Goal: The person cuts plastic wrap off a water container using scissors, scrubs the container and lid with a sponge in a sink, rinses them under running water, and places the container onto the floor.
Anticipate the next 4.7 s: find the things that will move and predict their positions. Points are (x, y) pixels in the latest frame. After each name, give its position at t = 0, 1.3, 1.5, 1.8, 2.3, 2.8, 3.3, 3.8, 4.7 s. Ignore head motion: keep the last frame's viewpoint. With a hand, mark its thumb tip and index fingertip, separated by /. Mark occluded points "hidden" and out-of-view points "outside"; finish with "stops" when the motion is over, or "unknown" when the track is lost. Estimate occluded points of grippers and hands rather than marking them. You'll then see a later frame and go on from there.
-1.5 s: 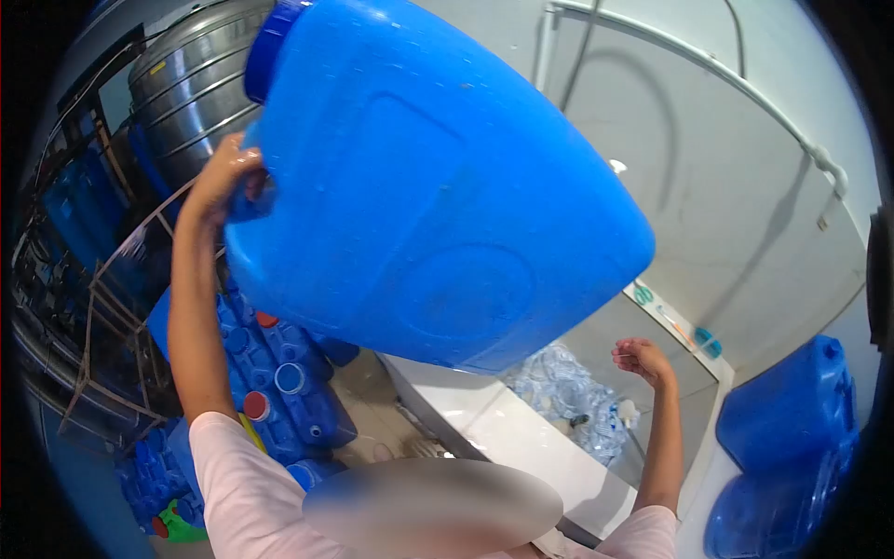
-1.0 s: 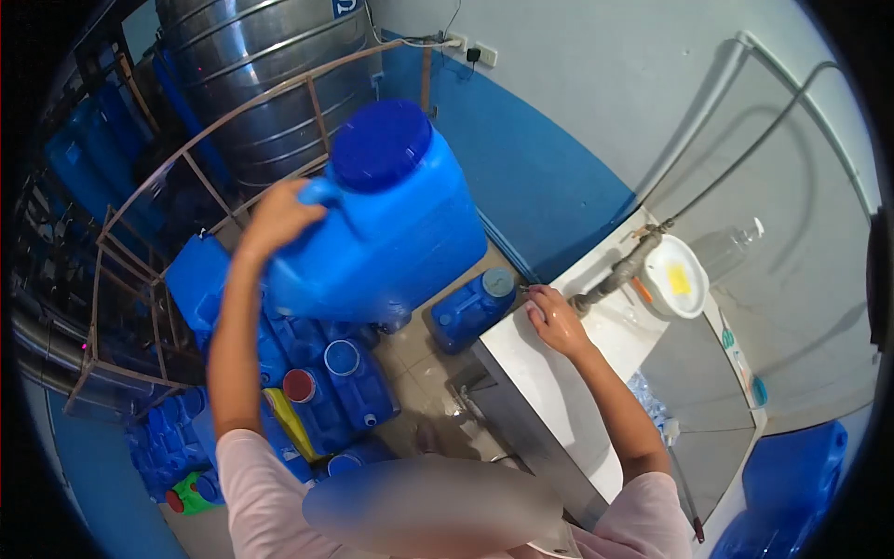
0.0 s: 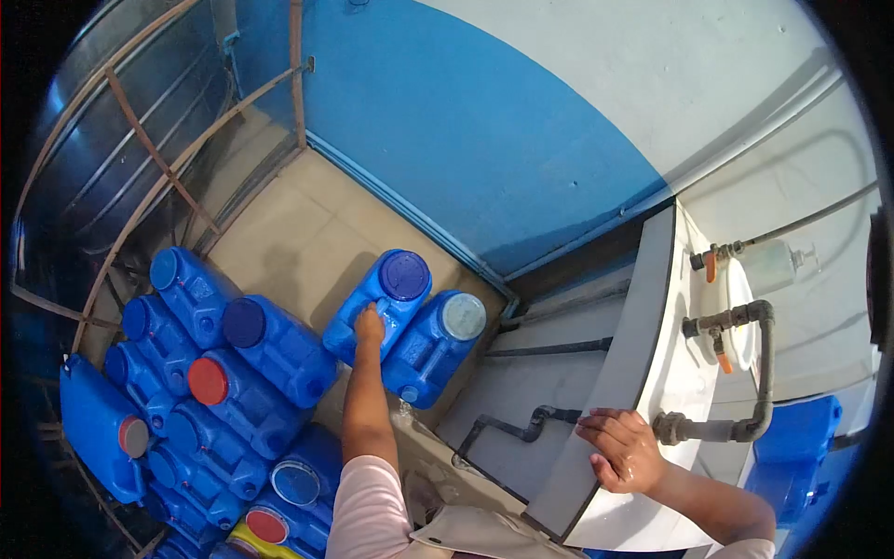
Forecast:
light blue water container with navy cap: (374, 310) (390, 340) (390, 340) hidden hidden hidden hidden hidden hidden
blue wide-mouth water container: (313, 467) (335, 536) outside hidden (800, 438) (730, 474) (733, 475) (735, 472) (744, 483)
round blue lid: (295, 482) outside hidden hidden hidden (763, 484) (766, 486) (760, 487) (751, 492)
teal-handled scissors: (747, 336) (747, 336) (747, 336) (747, 336) (747, 336) (747, 336) (747, 336) (745, 336) (757, 431)
small plastic cap seal: hidden outside hidden hidden hidden (757, 482) hidden hidden hidden
large plastic lid wrap strip: (295, 464) outside hidden hidden (840, 416) (759, 476) (767, 475) (761, 475) (747, 482)
left hand: (380, 319)/(372, 304) outside unknown
right hand: (598, 454)/(587, 433) (614, 479)/(619, 466) (682, 515)/(685, 507) (743, 455)/(741, 448) (783, 436)/(781, 433) (769, 449)/(766, 443) (759, 382)/(755, 378) (751, 345)/(748, 342) (756, 442)/(757, 439)

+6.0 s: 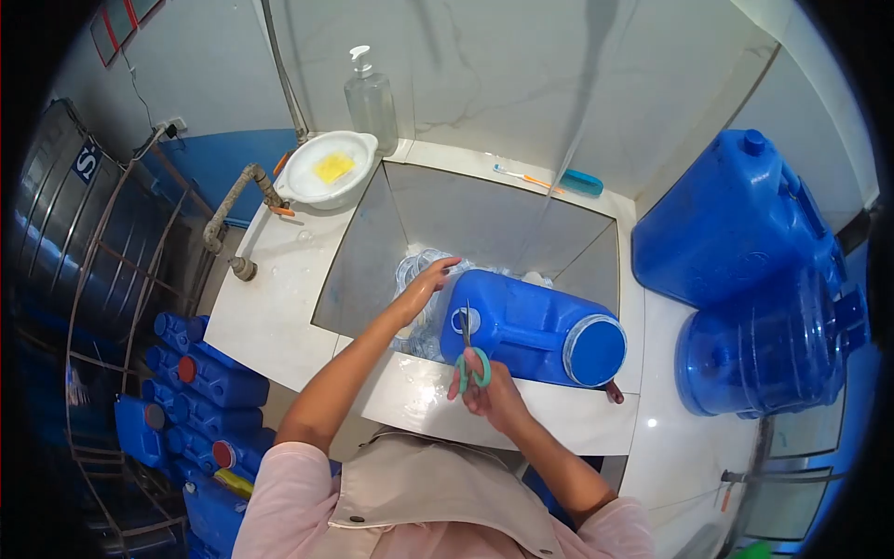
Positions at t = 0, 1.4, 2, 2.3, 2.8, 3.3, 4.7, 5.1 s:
teal-handled scissors: (469, 355) (509, 248) (506, 250) (506, 251) (510, 252) (513, 254) (523, 259) (521, 258)
left hand: (448, 279)/(459, 261) (457, 316)/(455, 309) (449, 311)/(446, 318) (455, 307)/(452, 320) (454, 347)/(451, 347) (467, 339)/(474, 319) (449, 326)/(451, 317) (448, 320)/(450, 324)
right hand: (471, 349)/(459, 381) (500, 251)/(503, 270) stops

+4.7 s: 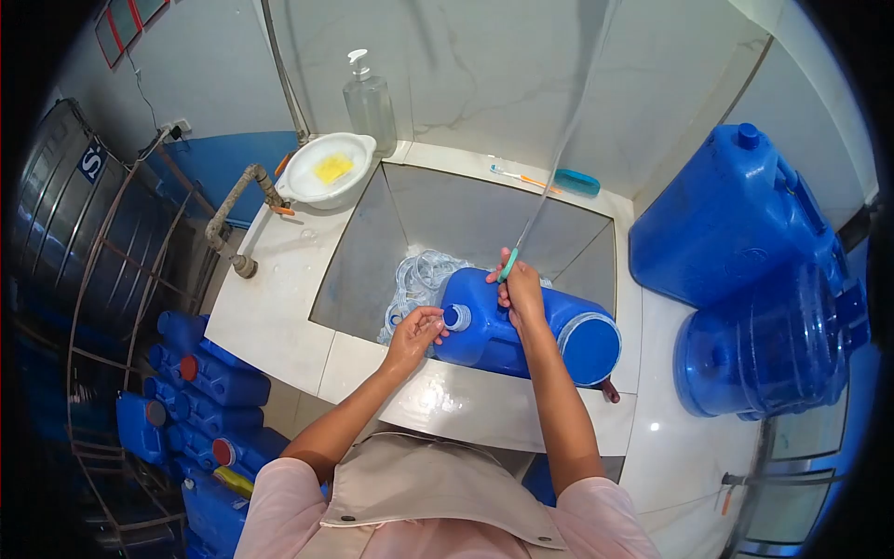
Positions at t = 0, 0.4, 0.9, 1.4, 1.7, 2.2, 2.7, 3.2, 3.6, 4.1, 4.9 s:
blue wide-mouth water container: (508, 326) (503, 326) (504, 326) (503, 326) (504, 326) (514, 328) (516, 328) (429, 312) (392, 304) stops
round blue lid: (591, 349) (591, 349) (591, 349) (591, 349) (591, 349) (591, 349) (589, 349) (488, 324) (436, 314) stops
teal-handled scissors: (514, 254) (513, 254) (513, 254) (512, 254) (512, 255) (533, 260) (632, 313) (535, 294) (458, 309) (420, 221) (465, 294)
small plastic cap seal: (457, 317) (456, 318) (456, 318) (456, 318) (464, 348) hidden hidden hidden hidden hidden hidden
large plastic lid wrap strip: (568, 330) (568, 330) (568, 330) (568, 330) (568, 330) (568, 330) (567, 332) (476, 289) (454, 286) (460, 294) (444, 279)
left hand: (441, 321)/(444, 313) (441, 316)/(442, 319) (441, 318)/(441, 324) (441, 318)/(441, 326) (458, 350)/(454, 353) (399, 261)/(395, 252) (472, 404)/(492, 395) (416, 274)/(419, 259) (433, 285)/(435, 269) (447, 327)/(428, 274) (436, 308)/(419, 273)
right hand: (505, 250)/(498, 268) (505, 248)/(499, 267) (504, 247)/(499, 267) (504, 247)/(498, 267) (504, 246)/(498, 267) (525, 262)/(526, 268) (622, 309)/(616, 315) (518, 293)/(517, 295) (440, 304)/(465, 288) (416, 210)/(412, 219) (453, 286)/(466, 273)

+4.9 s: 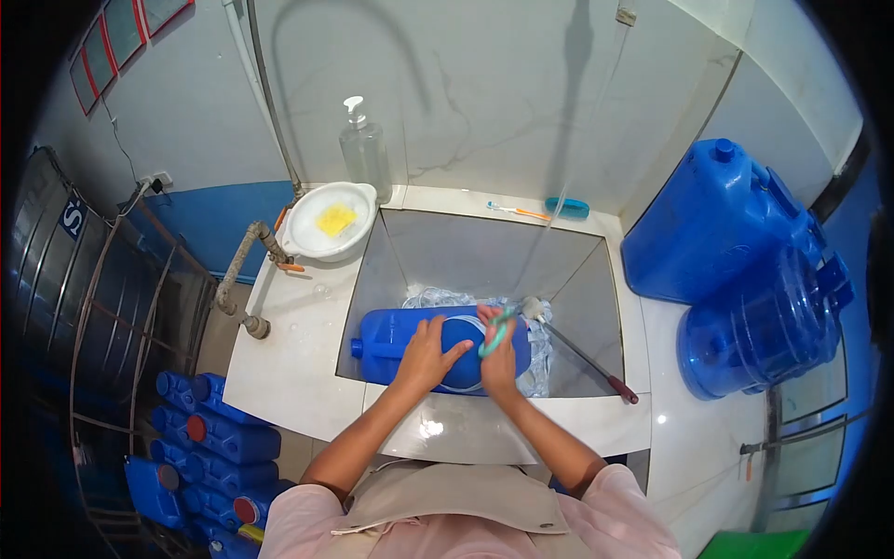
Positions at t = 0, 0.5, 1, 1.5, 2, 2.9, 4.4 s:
blue wide-mouth water container: (412, 349) (432, 355) stops
round blue lid: (462, 352) (428, 304) (420, 281) (416, 284) (409, 288) (324, 204) (406, 246)
teal-handled scissors: (497, 333) (479, 328) (432, 303) (438, 243) (412, 245) (504, 218) (459, 195)
yellow sponge: (335, 219) (335, 219) (335, 219) (335, 219) (335, 219) hidden (419, 254)
large plastic lid wrap strip: (469, 320) (425, 261) (403, 241) (401, 246) (395, 258) (429, 243) hidden
left hand: (471, 349)/(448, 318) (414, 280)/(415, 274) (403, 259)/(404, 252) (410, 256)/(410, 254) (409, 265)/(405, 256) (317, 217)/(302, 202) (378, 228)/(407, 223)
right hand: (487, 328)/(494, 313) (475, 313)/(464, 344) (427, 296)/(419, 325) (438, 251)/(447, 237) (424, 253)/(424, 236) (503, 226)/(512, 225) (423, 248)/(420, 230)

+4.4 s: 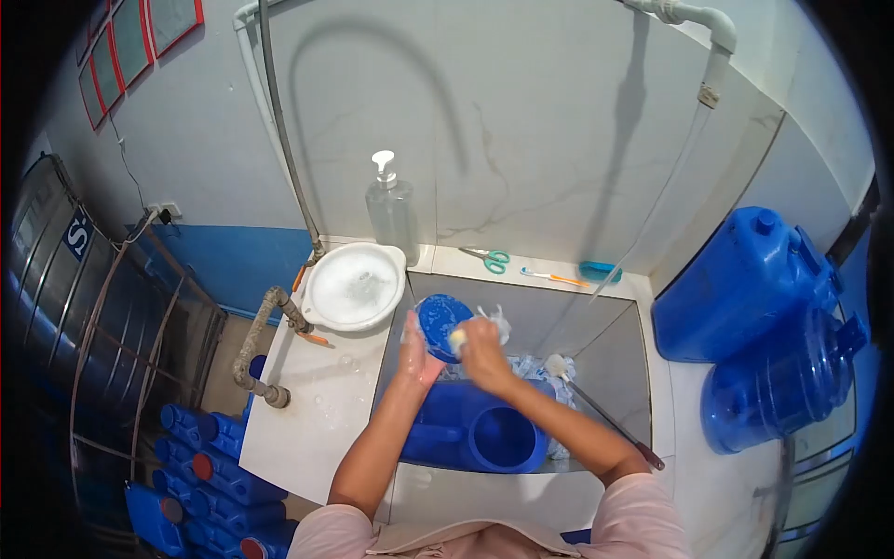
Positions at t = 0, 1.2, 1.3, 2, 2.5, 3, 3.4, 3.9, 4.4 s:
blue wide-mouth water container: (468, 430) (469, 422) (481, 399) (503, 374) (468, 387) (467, 386) (504, 382) (487, 379) (495, 382)
round blue lid: (443, 327) (337, 381) stops
yellow sponge: (458, 338) (512, 387) (556, 350) (528, 373) (513, 385) (534, 383) (510, 298) (524, 318) (522, 306)
left hand: (414, 309)/(445, 303) (447, 436)/(445, 417) (457, 402)/(446, 387) (480, 357)/(457, 358) (418, 369)/(409, 384) (418, 365)/(409, 381) (478, 372)/(460, 377) (466, 357)/(451, 327) (494, 357)/(480, 330)
right hand: (463, 332)/(459, 312) (512, 388)/(516, 384) (555, 353)/(554, 347) (477, 399)/(470, 382) (510, 390)/(511, 379) (523, 386)/(527, 384) (519, 294)/(513, 289) (513, 329)/(518, 314) (520, 316)/(523, 305)

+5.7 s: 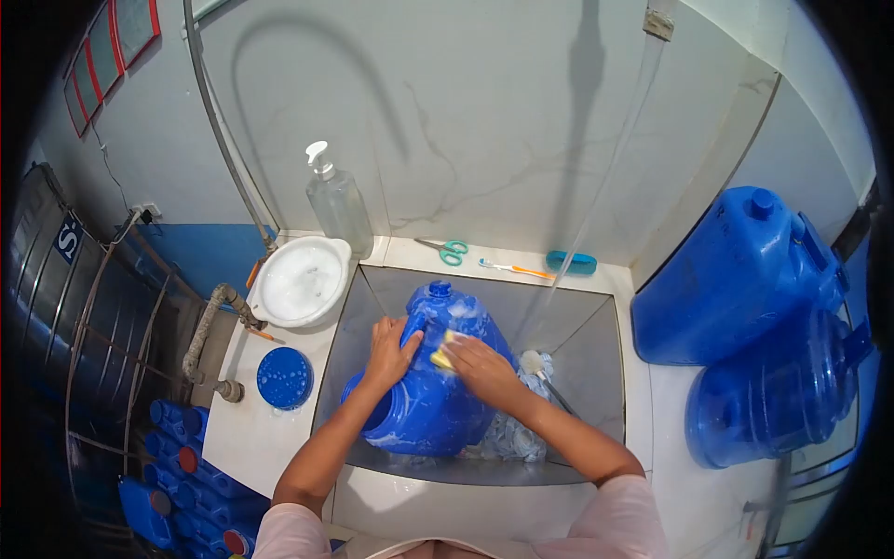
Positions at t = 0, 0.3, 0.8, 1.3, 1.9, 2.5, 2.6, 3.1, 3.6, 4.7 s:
blue wide-mouth water container: (430, 380) (437, 382) (432, 379) (435, 382) (475, 396) (496, 395) (487, 401) (470, 460) (442, 488) (459, 439)
yellow sponge: (446, 352) (437, 352) (492, 372) (495, 387) (534, 329) (559, 330) (540, 339) hidden hidden hidden
left hand: (419, 332)/(407, 316) (432, 335)/(419, 315) (387, 337)/(378, 329) (396, 335)/(380, 324) (465, 375)/(443, 346) (493, 387)/(483, 379) (484, 391)/(479, 365) (476, 516)/(480, 508) (425, 550)/(431, 545) (454, 485)/(453, 484)
right hand: (450, 363)/(443, 347) (444, 370)/(441, 354) (485, 375)/(491, 370) (485, 383)/(490, 388) (536, 344)/(525, 330) (573, 345)/(577, 331) (556, 348)/(550, 337) (490, 477)/(484, 471) (468, 438)/(463, 427) (460, 441)/(447, 437)

